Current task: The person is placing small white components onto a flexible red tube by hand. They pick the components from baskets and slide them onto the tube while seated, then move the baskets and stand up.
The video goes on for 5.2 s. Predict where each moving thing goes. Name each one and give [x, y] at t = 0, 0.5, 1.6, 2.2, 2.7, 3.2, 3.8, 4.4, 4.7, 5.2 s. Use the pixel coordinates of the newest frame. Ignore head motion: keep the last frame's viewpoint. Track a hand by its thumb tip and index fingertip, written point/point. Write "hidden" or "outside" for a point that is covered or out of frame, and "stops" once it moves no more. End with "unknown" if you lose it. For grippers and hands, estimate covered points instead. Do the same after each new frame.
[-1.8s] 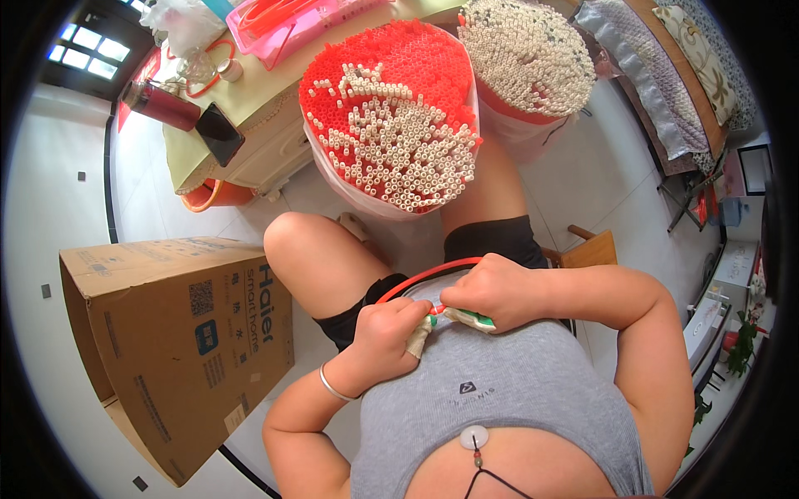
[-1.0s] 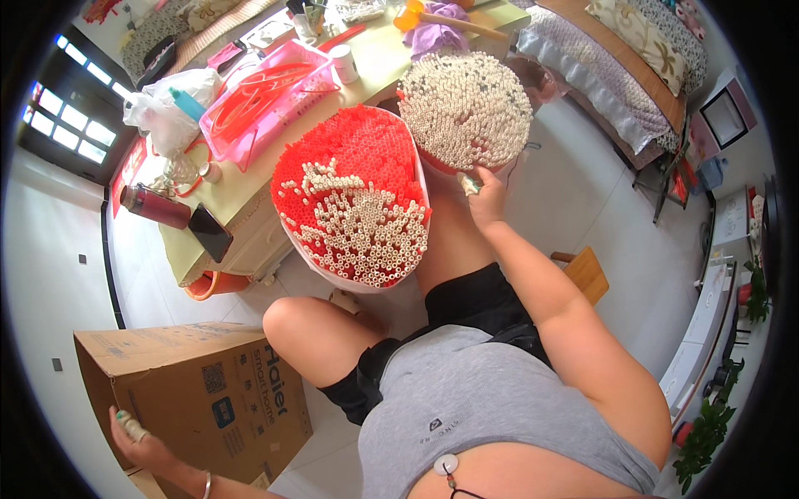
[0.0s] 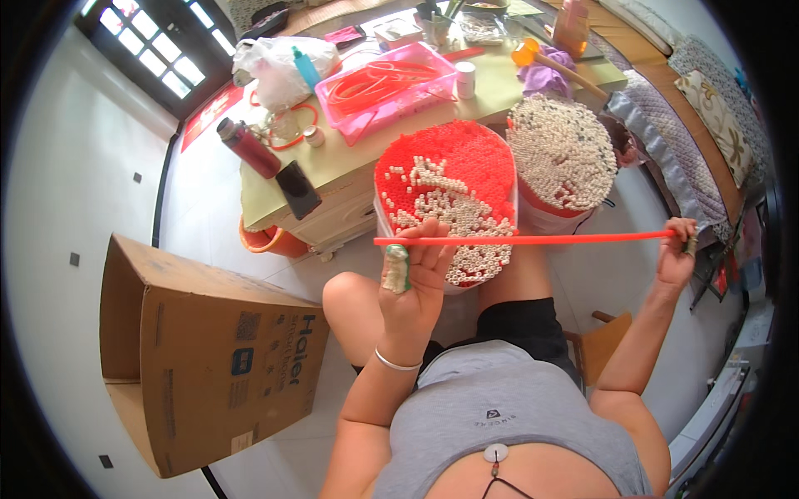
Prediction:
red flexible tube with white connector: [531, 240] [478, 318] [462, 340] [468, 337] [99, 333] hidden hidden hidden hidden hidden
left hand: [387, 251]/[409, 229] [433, 396]/[435, 391] [451, 378]/[459, 365] [448, 376]/[459, 361] [100, 339]/[91, 337] [334, 305]/[332, 287] [425, 325]/[425, 313] [413, 277]/[405, 262] [383, 237]/[373, 225] [413, 227]/[406, 208]
right hand: [696, 230]/[694, 227] [569, 337]/[564, 333] [491, 367]/[481, 355] [486, 372]/[480, 359] [556, 223]/[561, 211] [557, 209]/[561, 202] [540, 231]/[547, 220] [546, 236]/[547, 225] [526, 215]/[521, 213] [526, 219]/[518, 188]

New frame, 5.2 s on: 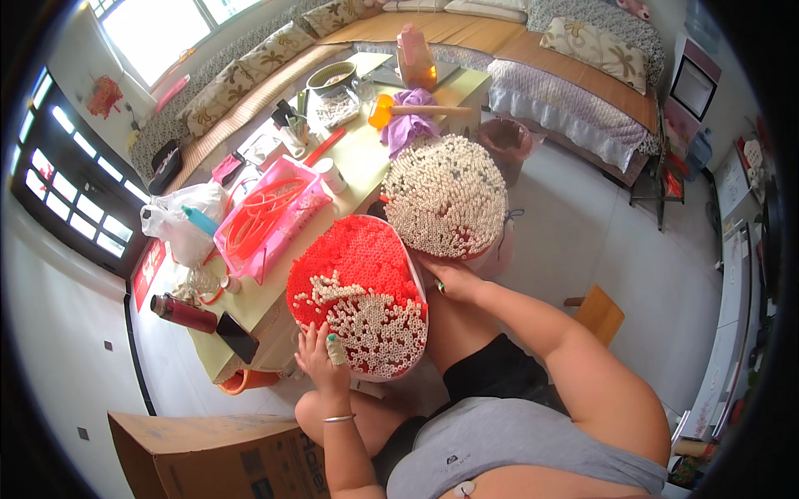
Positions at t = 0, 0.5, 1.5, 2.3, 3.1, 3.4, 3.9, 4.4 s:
bagged bundle of red tubes, partly white-tipped: [357, 297] [356, 298] [360, 296] [356, 306] [358, 324] [361, 322] [371, 325] [380, 319]
bagged bundle of red tubes, fully white-tipped: [444, 201] [449, 182] [459, 177] stops
left hand: [336, 340]/[325, 325] [319, 349]/[301, 343] [307, 344]/[292, 341] [287, 351]/[285, 354] [273, 358]/[288, 365] [266, 363]/[283, 374] [295, 334]/[321, 332] [302, 332]/[324, 332]
right hand: [439, 277]/[418, 254] [445, 241]/[431, 207] [466, 255]/[460, 248] [550, 348]/[546, 344] [563, 350]/[560, 348] [522, 326]/[520, 328] [438, 275]/[429, 288] [445, 272]/[444, 286]

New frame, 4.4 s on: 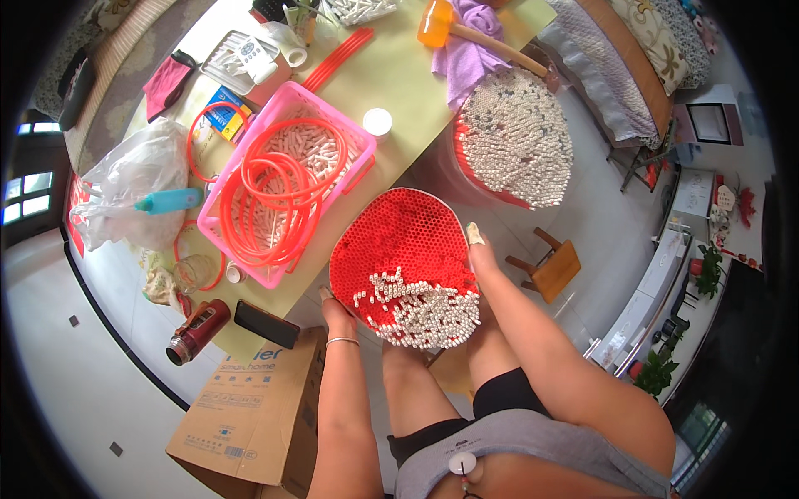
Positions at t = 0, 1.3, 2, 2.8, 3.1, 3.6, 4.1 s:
bagged bundle of red tubes, partly white-tipped: [404, 267] [405, 269] [410, 290] [517, 297] [558, 266] [602, 203] [594, 171]
left hand: [322, 284]/[341, 277] [327, 282]/[340, 270] [345, 304]/[354, 289] [458, 285]/[468, 289] [510, 254]/[521, 258] [561, 196]/[573, 198] [568, 119]/[566, 136]
right hand: [470, 227]/[462, 233] [478, 275]/[475, 270] [472, 295]/[471, 295] [559, 327]/[563, 325] [592, 298]/[595, 296] [637, 227]/[639, 224] [627, 210]/[626, 209]

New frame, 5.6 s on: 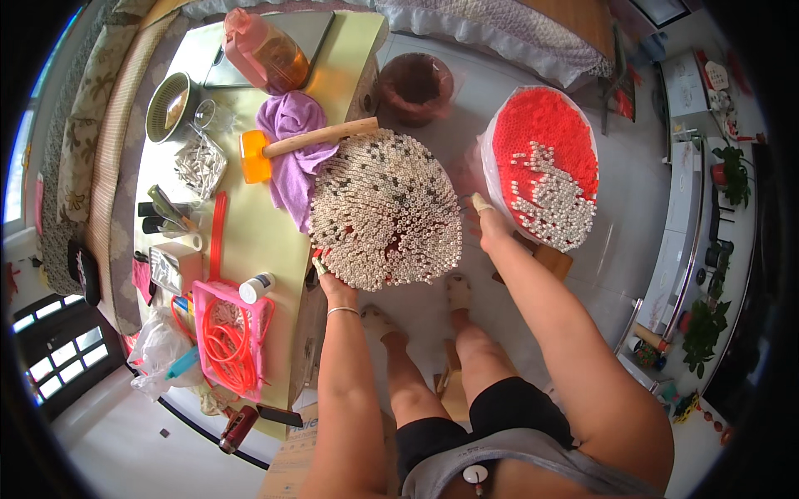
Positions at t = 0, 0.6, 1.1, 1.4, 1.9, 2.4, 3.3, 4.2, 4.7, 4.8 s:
bagged bundle of red tubes, fully white-tipped: [385, 210] [400, 211] [425, 258] [404, 299] [389, 332] [368, 346] [335, 373] hidden hidden hidden
left hand: [316, 251]/[333, 233] [349, 252]/[357, 241] [375, 294]/[379, 283] [359, 328]/[368, 317] [364, 352]/[373, 345] [343, 370]/[352, 365] [320, 403]/[322, 387] unknown
right hand: [472, 193]/[470, 198] [465, 189]/[456, 194] [470, 228]/[459, 230] [447, 267]/[437, 267] [419, 298]/[410, 298] [403, 311]/[395, 313] [392, 294]/[395, 289] [372, 266]/[367, 262] [354, 273]/[348, 270] [352, 274]/[346, 271]

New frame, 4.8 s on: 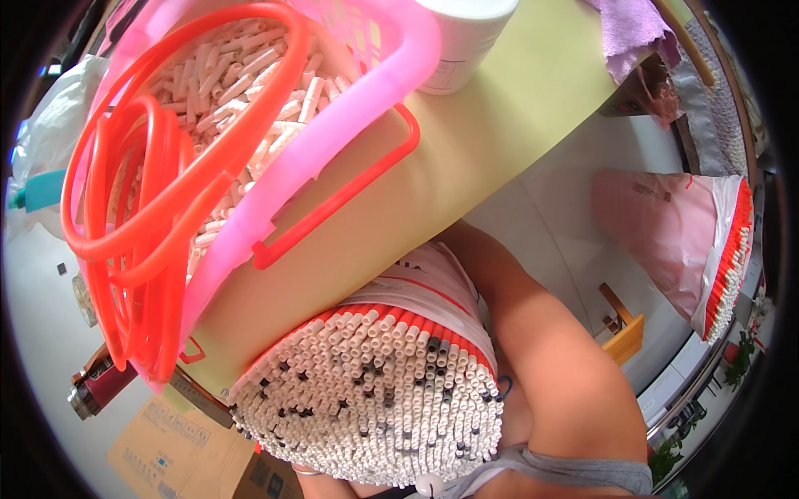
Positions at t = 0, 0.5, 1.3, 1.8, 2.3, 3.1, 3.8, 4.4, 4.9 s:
bagged bundle of red tubes, fully white-tipped: hidden hidden [358, 432] [370, 477] [370, 477] [356, 471] [350, 452] [359, 445] [359, 445]
right hand: [417, 219]/[409, 210] [502, 210]/[493, 196] unknown

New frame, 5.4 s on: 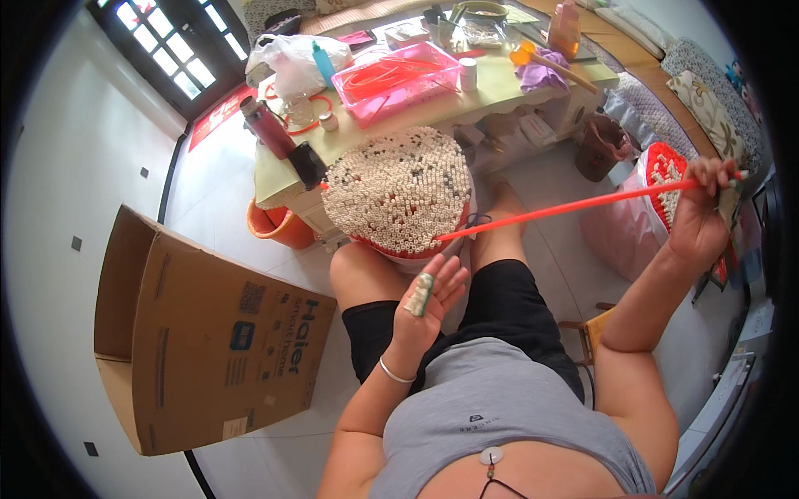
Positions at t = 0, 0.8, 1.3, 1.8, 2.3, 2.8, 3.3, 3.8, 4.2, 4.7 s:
red flexible tube with white connector: [587, 203] [508, 195] [397, 268] [423, 363] [407, 335] [402, 298] [396, 341] [398, 350] [403, 342] [410, 337]
left hand: [420, 274]/[444, 258] [380, 309]/[401, 282] [281, 353]/[285, 328] [306, 463]/[330, 460] [409, 399]/[414, 392] [404, 369]/[418, 363] [413, 406]/[416, 395] [416, 423]/[415, 412] [419, 412]/[421, 401] [419, 401]/[422, 387]
right hand: [733, 188]/[727, 157] [678, 110]/[679, 106] [538, 159]/[531, 154] [553, 277]/[539, 289] [470, 360]/[450, 360] [459, 306]/[450, 308] [465, 386]/[440, 384] [458, 395]/[451, 385] [464, 391]/[458, 380] [463, 383]/[459, 369]

